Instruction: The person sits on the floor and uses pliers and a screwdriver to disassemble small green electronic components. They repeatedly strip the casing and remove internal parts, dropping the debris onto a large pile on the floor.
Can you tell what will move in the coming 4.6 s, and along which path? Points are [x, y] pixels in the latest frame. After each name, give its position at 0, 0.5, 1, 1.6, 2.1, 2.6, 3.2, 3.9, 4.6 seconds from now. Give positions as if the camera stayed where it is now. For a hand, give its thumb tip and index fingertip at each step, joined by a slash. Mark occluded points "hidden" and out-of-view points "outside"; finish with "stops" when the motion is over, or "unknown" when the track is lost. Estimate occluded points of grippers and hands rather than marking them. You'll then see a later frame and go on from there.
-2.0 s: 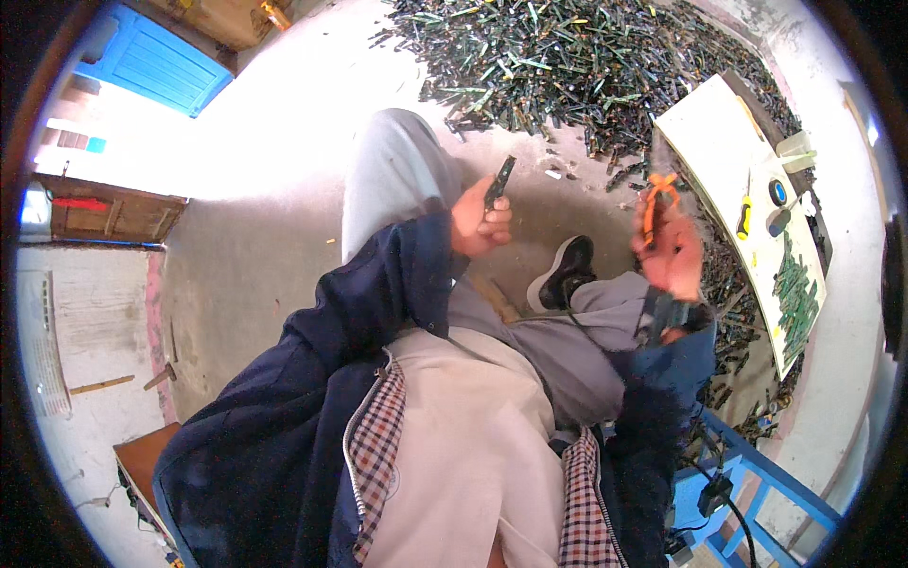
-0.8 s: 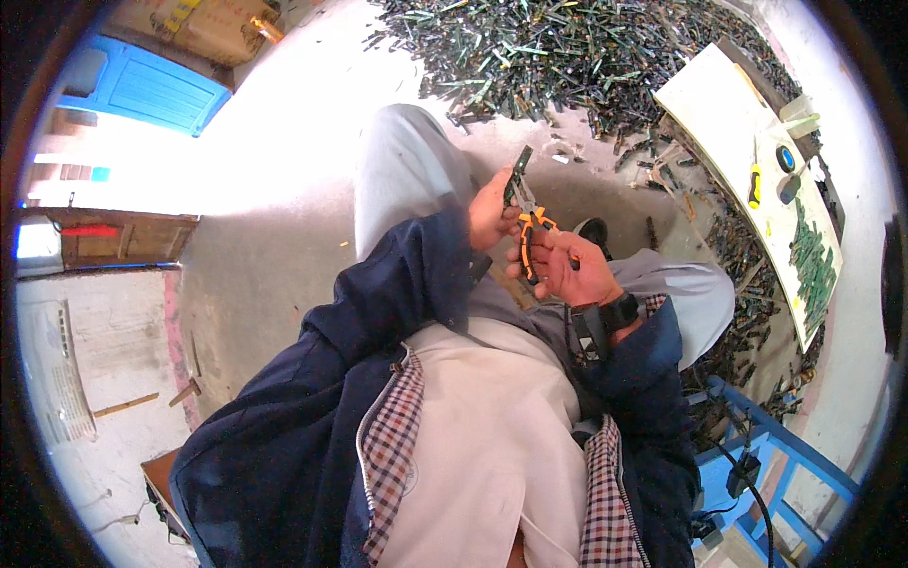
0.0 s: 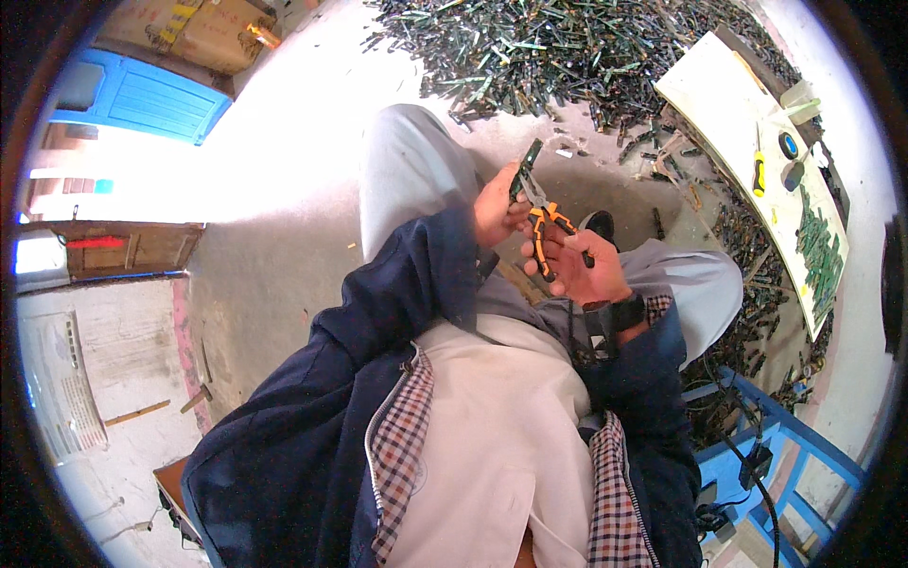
narrow dark green circuit board component: [525, 168] [525, 168] [524, 167] [522, 170] [524, 170] [525, 174] [525, 181] [527, 184] [527, 189]
orange and black needle-nose pliers: [545, 217] [543, 219] [544, 217] [542, 217] [547, 217] [547, 221] [546, 233] stops
left hand: [518, 163]/[526, 191] [516, 161]/[525, 185] [519, 161]/[524, 185] [517, 165]/[526, 185] [520, 163]/[523, 195] [519, 166]/[519, 203] [519, 172]/[521, 208] stops
right hand: [572, 234]/[534, 225] [567, 246]/[531, 224] [569, 251]/[532, 225] [565, 239]/[529, 229] [571, 235]/[535, 226] [573, 242]/[536, 229] [557, 258]/[536, 241] [562, 246]/[540, 253] [549, 256]/[553, 246]

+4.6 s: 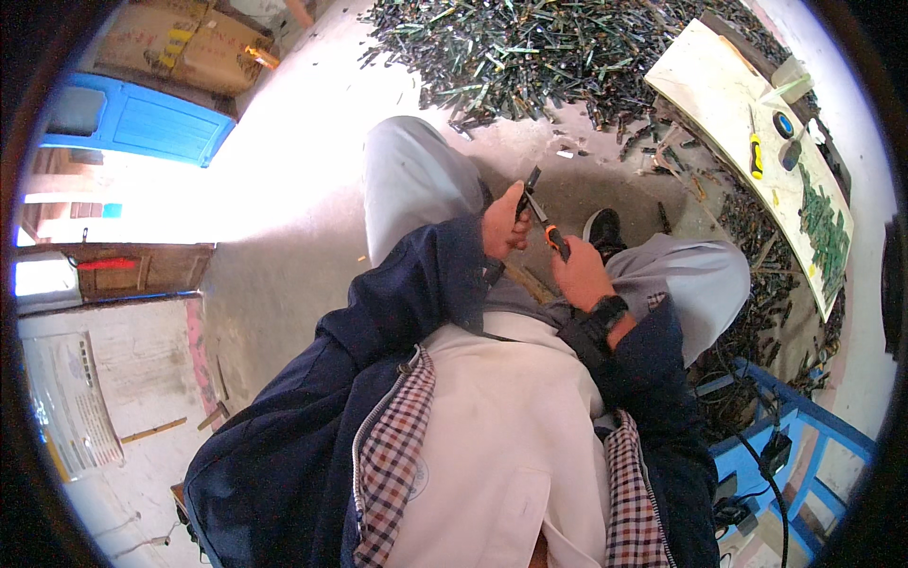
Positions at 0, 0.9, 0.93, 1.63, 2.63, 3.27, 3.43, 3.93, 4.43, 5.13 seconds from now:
right hand: [553, 255]/[557, 245] [555, 256]/[534, 253] [554, 257]/[534, 252] [550, 261]/[534, 268] [557, 250]/[542, 256] [561, 248]/[540, 246] [559, 254]/[542, 249] [559, 265]/[542, 262] [556, 267]/[536, 266] [564, 274]/[546, 273]

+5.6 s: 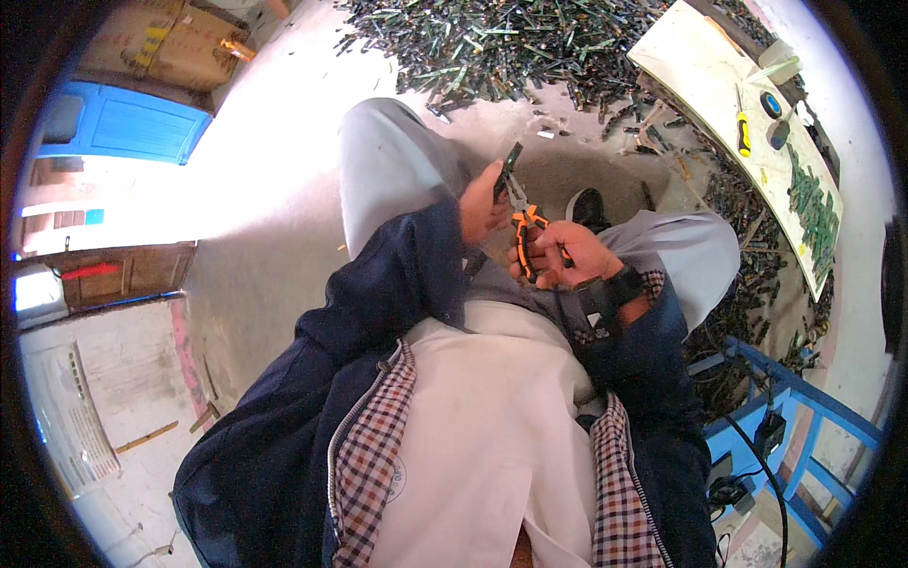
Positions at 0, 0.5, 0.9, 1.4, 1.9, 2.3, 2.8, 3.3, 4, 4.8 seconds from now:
orange and black needle-nose pliers: [526, 220] [532, 222] [539, 219] [536, 221] [536, 215] [547, 204] [531, 221] [531, 217] [540, 217] [538, 223]
right hand: [537, 247]/[519, 248] [537, 252]/[519, 250] [546, 234]/[526, 240] [543, 236]/[529, 242] [538, 236]/[536, 240] [548, 229]/[534, 218] [543, 248]/[519, 237] [543, 239]/[515, 238] [554, 236]/[529, 237] [547, 243]/[532, 240]

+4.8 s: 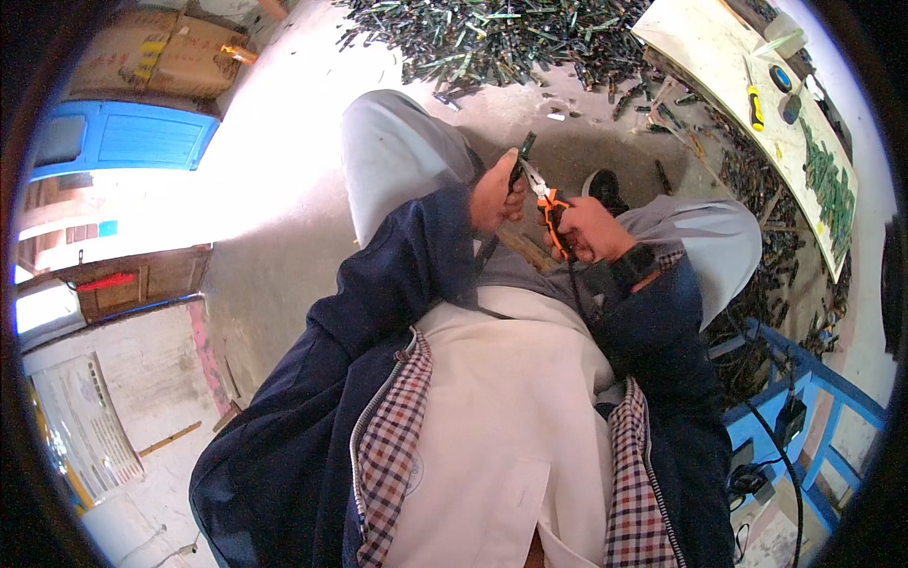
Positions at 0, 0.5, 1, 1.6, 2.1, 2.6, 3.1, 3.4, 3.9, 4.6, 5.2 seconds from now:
narrow dark green circuit board component: [521, 159] [521, 156] [520, 164] [515, 159] [519, 161] [536, 144] [523, 133] [510, 138] [519, 137] [533, 146] [544, 147]
orange and black needle-nose pliers: [550, 206] [602, 152] [562, 122] [563, 111] [728, 72] [720, 58] stops
yellow and black screwdriver: [753, 97] [753, 97] [753, 97] [753, 97] [753, 97] [753, 96] [753, 95] [706, 119] [593, 174] [603, 164] [608, 163]
left hand: [515, 149]/[511, 188] [519, 150]/[512, 185] [519, 155]/[512, 189] [507, 148]/[507, 188] [512, 150]/[514, 189] [527, 135]/[531, 174] [513, 128]/[518, 167] [506, 130]/[513, 167] [512, 133]/[518, 166] [527, 137]/[529, 174] [541, 142]/[538, 174]
right hand: [561, 226]/[546, 224] [583, 166]/[580, 161] [542, 136]/[548, 136] [545, 122]/[552, 126] [711, 78]/[737, 75] [720, 64]/[736, 69] [757, 95]/[759, 96] [712, 121]/[701, 130] [594, 178]/[596, 169] [608, 163]/[614, 153] [615, 157]/[620, 157]

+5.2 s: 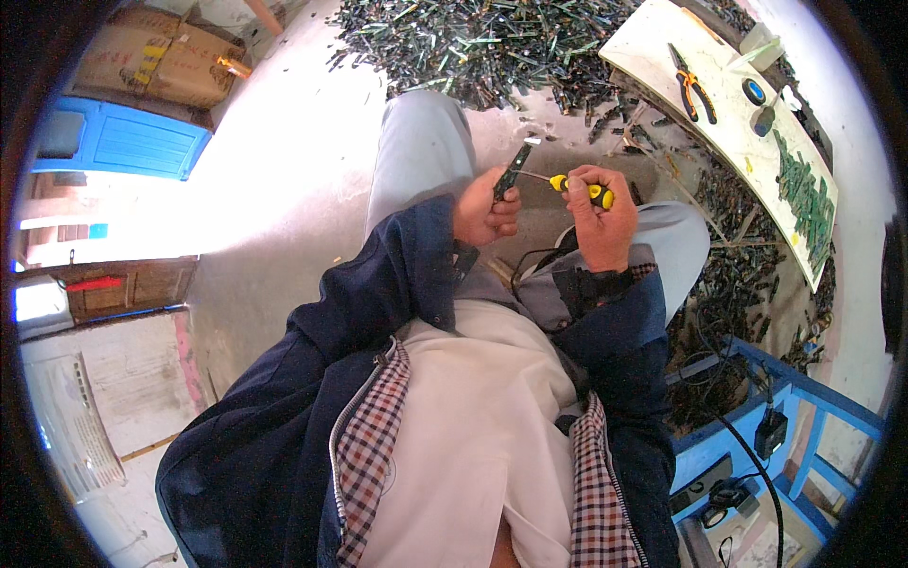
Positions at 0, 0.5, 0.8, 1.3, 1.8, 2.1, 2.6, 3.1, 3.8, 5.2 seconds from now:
narrow dark green circuit board component: [512, 170] [519, 169] [521, 166] [524, 166] [525, 167] [524, 176] [531, 176] [531, 175] [535, 196] [522, 182]
yellow and black screwdriver: [567, 185] [575, 184] [582, 180] [592, 177] [577, 181] [573, 180] [587, 174] [585, 178] [579, 176] [532, 140]
left hand: [510, 165]/[505, 197] [518, 165]/[511, 194] [517, 163]/[512, 192] [518, 159]/[514, 192] [520, 162]/[516, 192] [521, 169]/[515, 199] [525, 170]/[516, 202] [526, 167]/[519, 199] [534, 187]/[522, 215] [518, 164]/[530, 200]
right hand: [577, 179]/[583, 179] [585, 179]/[591, 179] [601, 172]/[603, 173] [620, 164]/[617, 169] [592, 171]/[597, 175] [585, 169]/[592, 171] [602, 154]/[603, 163] [603, 166]/[606, 171] [584, 156]/[591, 163] [538, 151]/[536, 140]

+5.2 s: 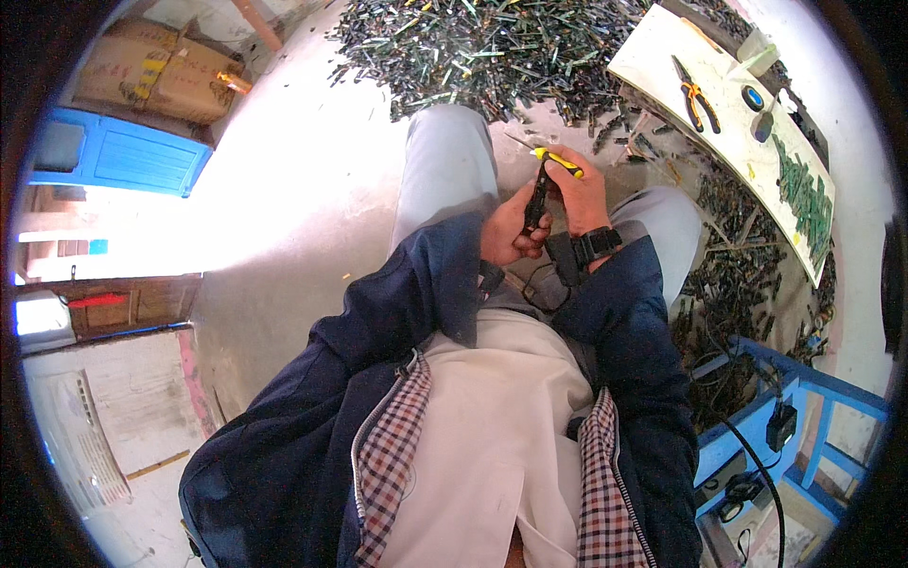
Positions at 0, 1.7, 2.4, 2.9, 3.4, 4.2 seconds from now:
narrow dark green circuit board component: [538, 196] [540, 194] [553, 194] [575, 205] [582, 205] [569, 192]
yellow and black screwdriver: [548, 155] [571, 180] [581, 174] [597, 174] [598, 170] [637, 200]
left hand: [534, 179]/[546, 213] [526, 175]/[553, 194] [534, 179]/[558, 192] [552, 196]/[558, 219] [558, 205]/[562, 229] [551, 194]/[554, 219]
right hand: [552, 165]/[550, 154] [559, 212]/[562, 196] [577, 205]/[571, 190] [607, 205]/[594, 191] [606, 203]/[595, 189] [657, 190]/[653, 197]

